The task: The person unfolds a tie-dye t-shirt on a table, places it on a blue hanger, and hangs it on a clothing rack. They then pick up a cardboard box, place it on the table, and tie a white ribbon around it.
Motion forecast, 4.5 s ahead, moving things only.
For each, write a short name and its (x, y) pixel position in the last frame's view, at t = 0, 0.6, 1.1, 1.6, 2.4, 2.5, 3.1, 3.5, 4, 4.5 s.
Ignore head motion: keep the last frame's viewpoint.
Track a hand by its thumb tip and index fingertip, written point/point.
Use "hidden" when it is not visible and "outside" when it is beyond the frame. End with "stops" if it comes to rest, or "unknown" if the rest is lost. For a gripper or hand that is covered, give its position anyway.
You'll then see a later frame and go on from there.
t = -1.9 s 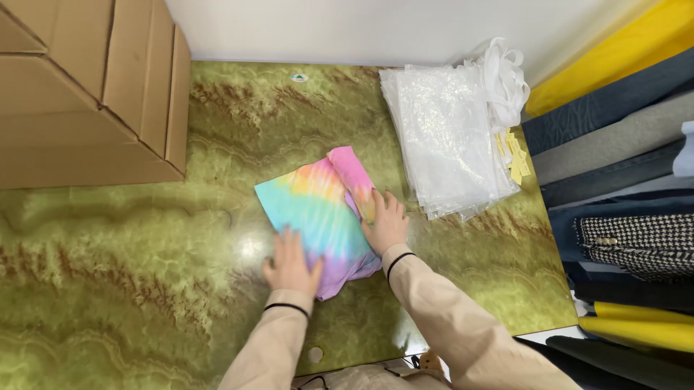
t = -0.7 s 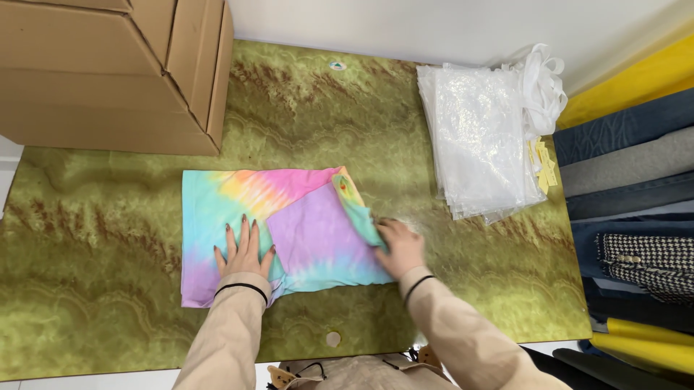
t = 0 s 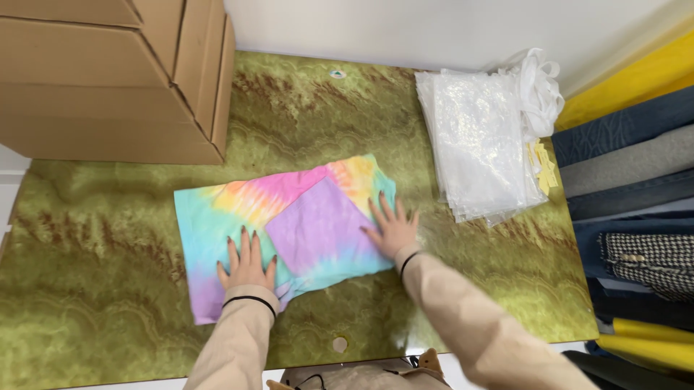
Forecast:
tie-dye t-shirt: (287, 231) (293, 231) (309, 217) (322, 217) (327, 213) (330, 212) (338, 205) (328, 211) (320, 216) (323, 253)
left hand: (275, 258)/(255, 235) (305, 290)/(280, 260) (293, 263)/(280, 238) (298, 272)/(284, 249) (420, 209)/(413, 195) (416, 205)/(411, 200) (191, 210)/(190, 221) (217, 238)/(177, 249) (316, 258)/(306, 257) (208, 317)/(182, 305)
right hand: (363, 226)/(366, 199) (319, 246)/(331, 208) (310, 248)/(304, 215) (417, 184)/(419, 188) (432, 200)/(427, 200) (432, 201)/(427, 200) (476, 179)/(471, 186) (460, 189)/(464, 193) (414, 228)/(427, 239) (448, 245)/(455, 258)

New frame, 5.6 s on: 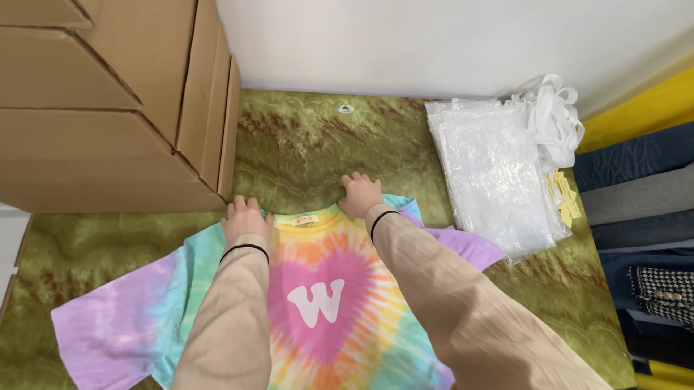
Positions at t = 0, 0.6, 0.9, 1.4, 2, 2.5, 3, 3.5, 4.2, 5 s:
tie-dye t-shirt: (317, 314) (315, 315) (315, 317) (315, 333) outside outside outside outside outside outside
left hand: (269, 218)/(253, 206) (268, 233)/(258, 230) (277, 244)/(262, 235) (278, 265)/(274, 262) (258, 349)/(253, 345) outside outside outside outside outside
right hand: (341, 204)/(343, 187) (346, 228)/(352, 218) (343, 227)/(354, 218) (340, 261)/(354, 252) outside/(432, 387) outside outside outside unknown

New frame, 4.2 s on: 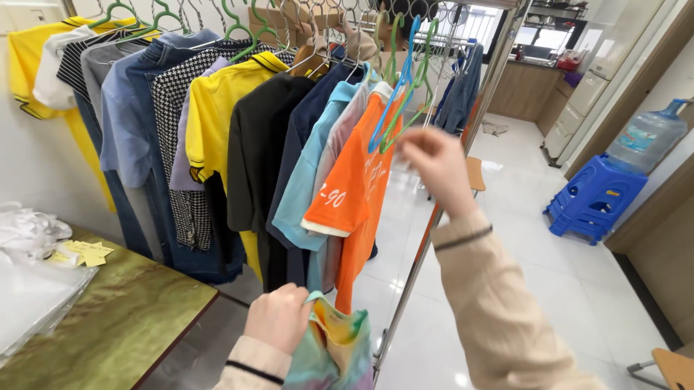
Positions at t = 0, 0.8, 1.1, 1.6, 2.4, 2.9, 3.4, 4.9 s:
tie-dye t-shirt: (331, 349) (306, 333) (299, 322) (275, 334) outside outside outside outside
blue plastic hanger: (395, 89) (395, 89) (393, 79) (386, 149) (314, 307) (278, 389) (279, 370) (254, 389)
left hand: (310, 300)/(296, 311) (299, 274)/(286, 284) (293, 265)/(282, 274) (260, 260)/(250, 268) (194, 339)/(186, 340) outside outside outside
right hand: (405, 150)/(395, 145) (392, 95)/(403, 104) (403, 85)/(398, 92) (410, 166)/(405, 154) (297, 369)/(297, 357) outside (343, 348)/(348, 367) (313, 369)/(308, 366)

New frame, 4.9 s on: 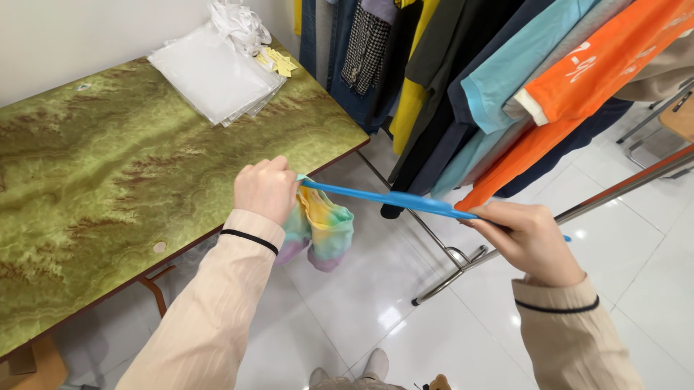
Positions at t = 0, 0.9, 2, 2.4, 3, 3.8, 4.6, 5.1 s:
tie-dye t-shirt: (320, 225) (303, 232) (309, 217) (292, 218) (269, 254) (303, 241) (304, 222) (333, 224)
blue plastic hanger: (423, 206) (417, 211) (413, 189) (405, 199) (406, 217) (381, 208) (337, 191) (359, 194)
left hand: (296, 182)/(287, 189) (264, 170)/(268, 189) (268, 159)/(266, 158) (268, 169)/(268, 166) (267, 180)/(260, 183) (287, 170)/(284, 170) (317, 146)/(317, 153) (361, 162)/(335, 164)
right hand: (468, 222)/(461, 218) (458, 223)/(448, 224) (471, 211)/(463, 212) (463, 216)/(454, 214) (468, 236)/(455, 227) (434, 231)/(426, 229) (377, 221)/(368, 221) (386, 216)/(377, 219)

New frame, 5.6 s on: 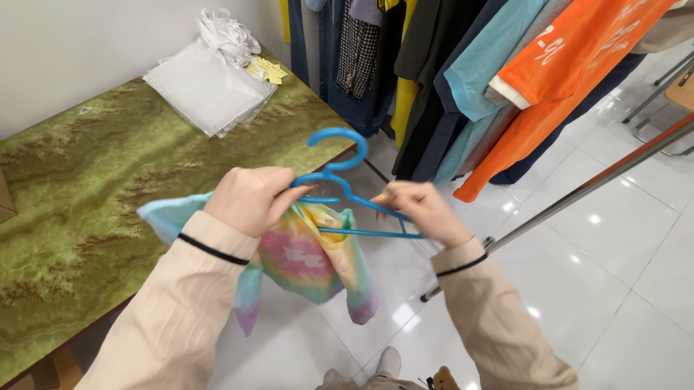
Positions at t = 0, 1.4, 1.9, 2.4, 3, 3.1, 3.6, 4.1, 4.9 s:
tie-dye t-shirt: (298, 255) (287, 257) (298, 241) (313, 242) (337, 250) (339, 251) (334, 258) (330, 257) (327, 257)
blue plastic hanger: (320, 200) (250, 216) (253, 217) (290, 211) (320, 214) (320, 215) (301, 214) (296, 214) (300, 218)
left hand: (306, 189)/(285, 194) (234, 222)/(217, 237) (238, 224)/(227, 237) (279, 215)/(276, 229) (305, 218)/(299, 229) (303, 218)/(298, 228) (286, 216)/(283, 228) (281, 216)/(280, 225) (287, 222)/(285, 232)
right hand: (385, 192)/(376, 213) (374, 202)/(376, 206) (386, 190)/(389, 196) (360, 197)/(369, 210) (391, 193)/(393, 170) (398, 208)/(392, 177) (408, 219)/(406, 223) (396, 217)/(394, 223) (409, 207)/(398, 207)

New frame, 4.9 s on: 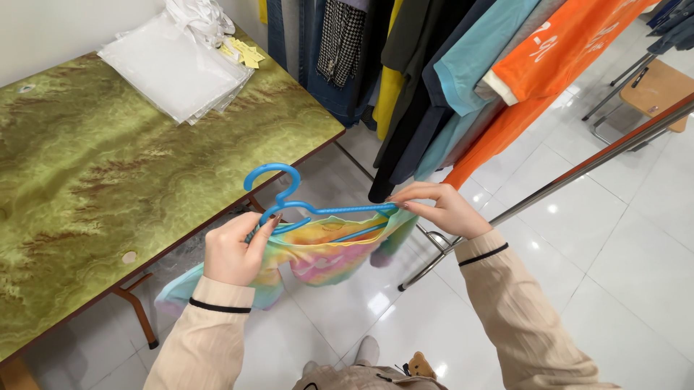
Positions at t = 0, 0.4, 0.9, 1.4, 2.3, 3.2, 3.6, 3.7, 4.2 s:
tie-dye t-shirt: (317, 258) (314, 258) (323, 254) (320, 264) (318, 212) (340, 257) (428, 211) (463, 187) (573, 99)
blue plastic hanger: (287, 217) (287, 217) (308, 219) (316, 229) (362, 159) (351, 200) (451, 158) (490, 123) outside
left hand: (273, 221)/(270, 231) (273, 222)/(271, 233) (293, 224)/(289, 239) (300, 231)/(295, 238) (322, 249)/(296, 221) (309, 260)/(300, 262) (395, 204)/(382, 209) (415, 184)/(397, 192) (593, 18)/(559, 29)
right hand: (402, 204)/(390, 205) (394, 196)/(389, 199) (364, 195)/(360, 198) (355, 220)/(351, 221) (390, 191)/(385, 190) (369, 222)/(363, 212) outside outside outside

